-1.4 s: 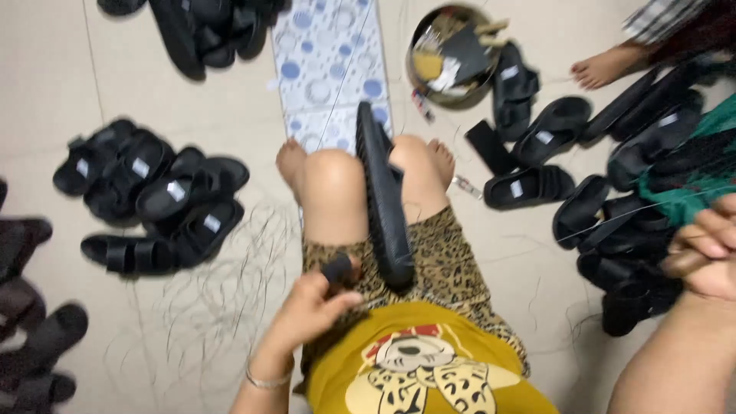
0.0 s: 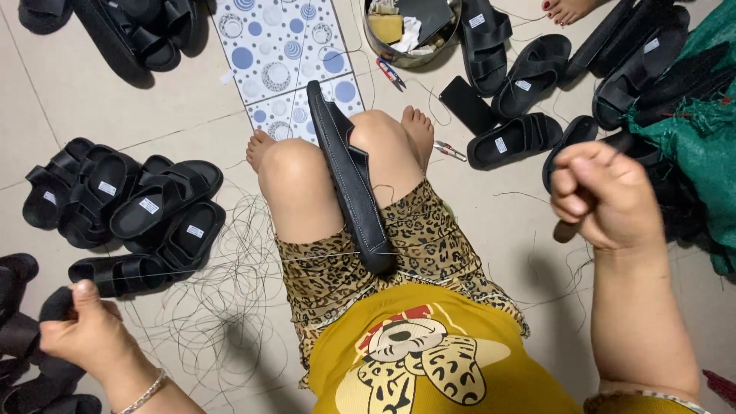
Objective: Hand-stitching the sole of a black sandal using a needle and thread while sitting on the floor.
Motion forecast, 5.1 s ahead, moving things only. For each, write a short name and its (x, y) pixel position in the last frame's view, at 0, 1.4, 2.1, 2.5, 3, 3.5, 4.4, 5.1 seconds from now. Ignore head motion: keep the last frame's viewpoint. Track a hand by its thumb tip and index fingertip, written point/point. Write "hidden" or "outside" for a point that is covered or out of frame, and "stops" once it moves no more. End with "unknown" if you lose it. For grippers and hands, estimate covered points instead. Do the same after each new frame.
wooden-handled stitching awl: (572, 216) (690, 205) (640, 156) (425, 236) (425, 243) (418, 247) (427, 244) (436, 242)
dark stitching thread: (374, 254) (384, 235) (393, 240) (381, 239) (381, 239) (381, 239) (376, 246) (370, 240)
left hand: (82, 279)/(85, 291) (304, 262)/(303, 246) (332, 263)/(323, 242) (384, 270)/(355, 205) (394, 265)/(366, 206) (395, 262)/(368, 212) (328, 289)/(328, 291) (361, 256)/(354, 244)
right hand: (581, 164)/(568, 160) (705, 146)/(687, 149) (626, 147)/(633, 123) (429, 249)/(401, 233) (438, 250)/(408, 238) (423, 247)/(405, 242) (579, 65)/(589, 73) (447, 250)/(412, 227)

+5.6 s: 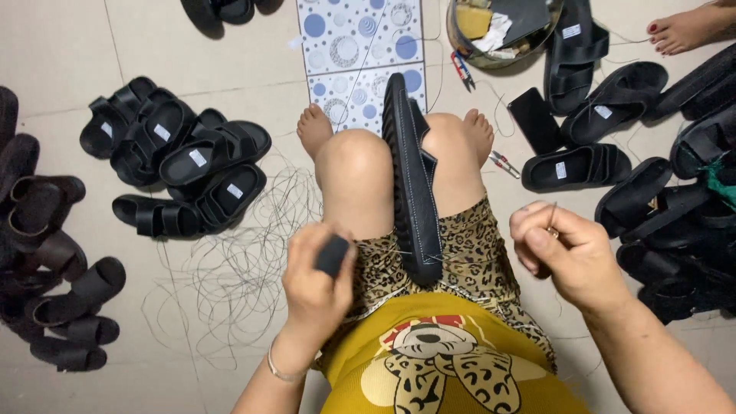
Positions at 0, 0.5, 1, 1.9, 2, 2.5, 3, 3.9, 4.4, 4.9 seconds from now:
wooden-handled stitching awl: (547, 241) (480, 273) (475, 275) (489, 310) (489, 312) (488, 229) (464, 257) (445, 253) (444, 249) (452, 249)
dark stitching thread: (421, 256) (434, 276) (433, 284) (404, 257) (388, 248) (415, 254) (430, 252) (411, 250) (404, 242) (422, 243)
left hand: (352, 245)/(343, 235) (453, 333)/(444, 337) (447, 317)/(442, 312) (344, 211)/(356, 204) (307, 185)/(311, 174) (266, 176)/(282, 187) (420, 284)/(406, 208) (409, 259)/(399, 234) (391, 273)/(394, 265) (415, 256)/(422, 234)
right hand: (530, 235)/(522, 242) (460, 278)/(441, 274) (448, 280)/(430, 274) (465, 312)/(462, 319) (472, 323)/(465, 323) (480, 197)/(475, 229) (474, 271)/(445, 247) (443, 253)/(431, 233) (443, 250)/(435, 230) (459, 255)/(445, 236)

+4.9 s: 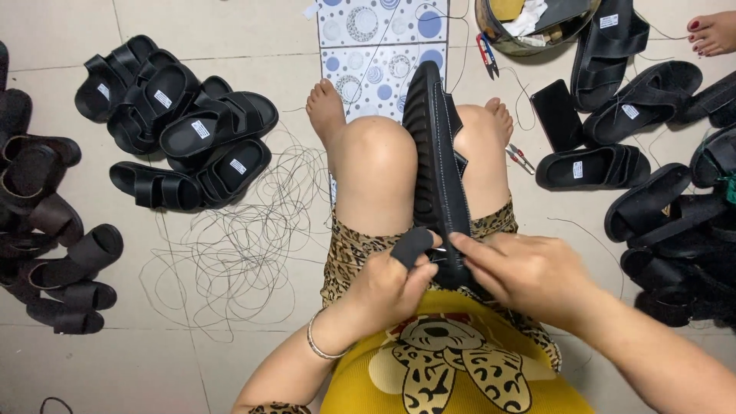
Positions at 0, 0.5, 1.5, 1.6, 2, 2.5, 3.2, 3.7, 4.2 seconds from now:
wooden-handled stitching awl: (466, 254) (511, 275) (477, 275) (464, 279) (678, 170) (498, 283) (484, 256) (483, 260) (476, 253)
dark stitching thread: (437, 251) (405, 241) (432, 281) (416, 250) (433, 263) (414, 240) (452, 257) (452, 257) (424, 250)
left hand: (428, 262)/(436, 239) (335, 230)/(312, 195) (426, 341)/(429, 345) (344, 266)/(358, 288) (390, 308)/(400, 318) (291, 136)/(311, 137) (443, 288)/(421, 198) (449, 286)/(438, 204) (376, 283)/(381, 275)
right hand: (474, 263)/(461, 242) (486, 291)/(485, 296) (447, 286)/(425, 278) (439, 280)/(430, 277) (654, 160)/(667, 132) (488, 287)/(471, 316) (488, 267)/(460, 239) (505, 267)/(470, 246) (471, 259)/(457, 229)

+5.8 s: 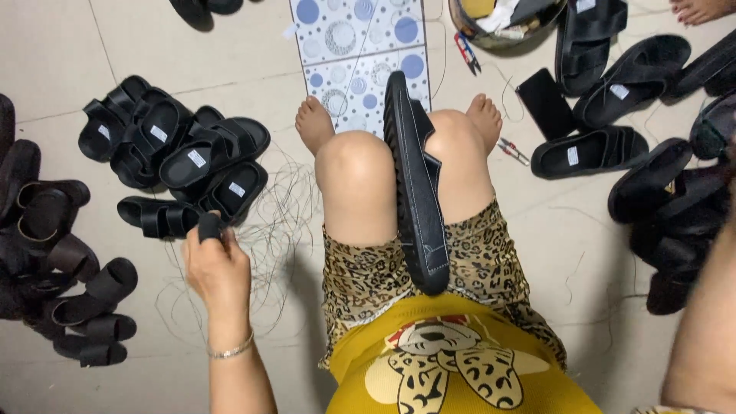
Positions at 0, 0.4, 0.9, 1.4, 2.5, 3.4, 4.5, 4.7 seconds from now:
wooden-handled stitching awl: hidden (484, 246) (508, 218) (475, 244) (456, 238) (517, 213) (561, 162) (709, 115)
dark stitching thread: (414, 244) (423, 256) (416, 269) (461, 205) (406, 244) (397, 240) (401, 239) (404, 240)
left hand: (237, 228)/(232, 216) (413, 322)/(409, 313) (416, 309)/(380, 329) (368, 264)/(349, 216) (379, 267)/(385, 259) (455, 253)/(449, 261) (390, 258)/(387, 235) (273, 247)/(272, 246)
right hand: (525, 114)/(533, 101) (466, 254)/(453, 221) (491, 202)/(507, 239) (479, 256)/(450, 228) (451, 245)/(435, 220) (493, 214)/(486, 210) (538, 142)/(540, 143) (695, 99)/(697, 91)

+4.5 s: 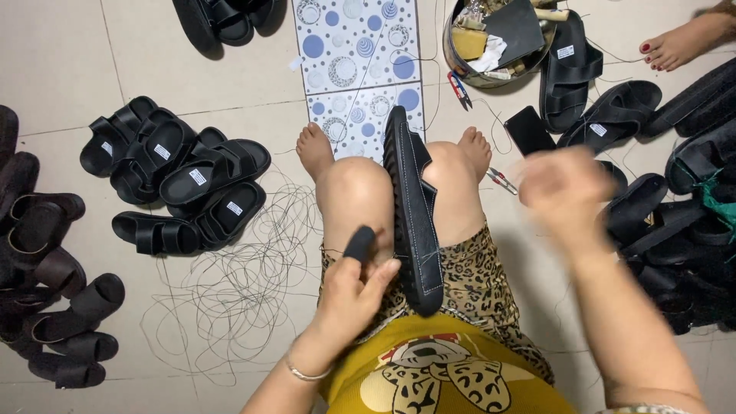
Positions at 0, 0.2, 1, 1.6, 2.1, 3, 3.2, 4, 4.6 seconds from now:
black sandal with white stitching: (414, 212) (414, 212) (417, 207) (418, 208) (422, 204) (430, 244) (432, 246) (432, 237) (431, 236)
wooden-handled stitching awl: (554, 190) (689, 157) (468, 258) (505, 229) (467, 260) (456, 293) (456, 296) (466, 299) (456, 293)
dark stitching thread: (400, 254) (402, 256) (385, 259) (437, 247) (433, 259) (410, 295) (432, 297) (429, 296) (421, 292)
left hand: (390, 271)/(388, 249) (275, 255)/(273, 254) (411, 291)/(376, 300) (281, 243)/(263, 222) (419, 291)/(407, 218) (388, 314)/(396, 309) (413, 320)/(420, 295) (418, 310)/(417, 271) (409, 299)/(394, 258)
right hand: (534, 170)/(536, 171) (677, 141)/(679, 134) (458, 253)/(448, 276) (502, 234)/(481, 206) (478, 271)/(444, 252) (451, 304)/(439, 267) (452, 303)/(443, 269) (483, 306)/(452, 286) (446, 299)/(443, 277)

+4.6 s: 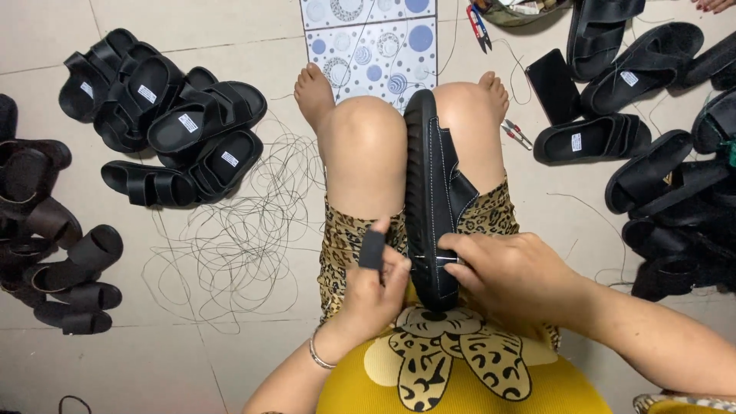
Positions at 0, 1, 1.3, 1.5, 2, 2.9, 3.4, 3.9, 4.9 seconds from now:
black sandal with white stitching: (436, 200) (445, 196) (444, 196) (443, 194) (440, 190) (430, 220) (435, 227) (435, 227) (430, 213)
wooden-handled stitching awl: (462, 260) (532, 244) (530, 232) (560, 259) (521, 260) outside (513, 324) (570, 224) (451, 265)
dark stitching thread: (423, 259) (474, 247) (474, 242) (493, 248) (471, 256) (572, 209) (433, 283) (434, 275) (426, 265)
left hand: (410, 266)/(395, 222) (459, 293)/(416, 214) (466, 289)/(417, 234) (456, 290)/(411, 222) (459, 289)/(408, 210) (426, 318)/(396, 260) (364, 204)/(369, 184) (250, 180)/(246, 171) (429, 294)/(404, 211)
right hand: (451, 266)/(448, 243) (512, 235)/(502, 252) (519, 219)/(504, 231) (556, 220)/(554, 241) (509, 256)/(510, 277) (723, 169)/(732, 151) (495, 341)/(485, 335) (545, 214)/(548, 177) (435, 268)/(434, 247)

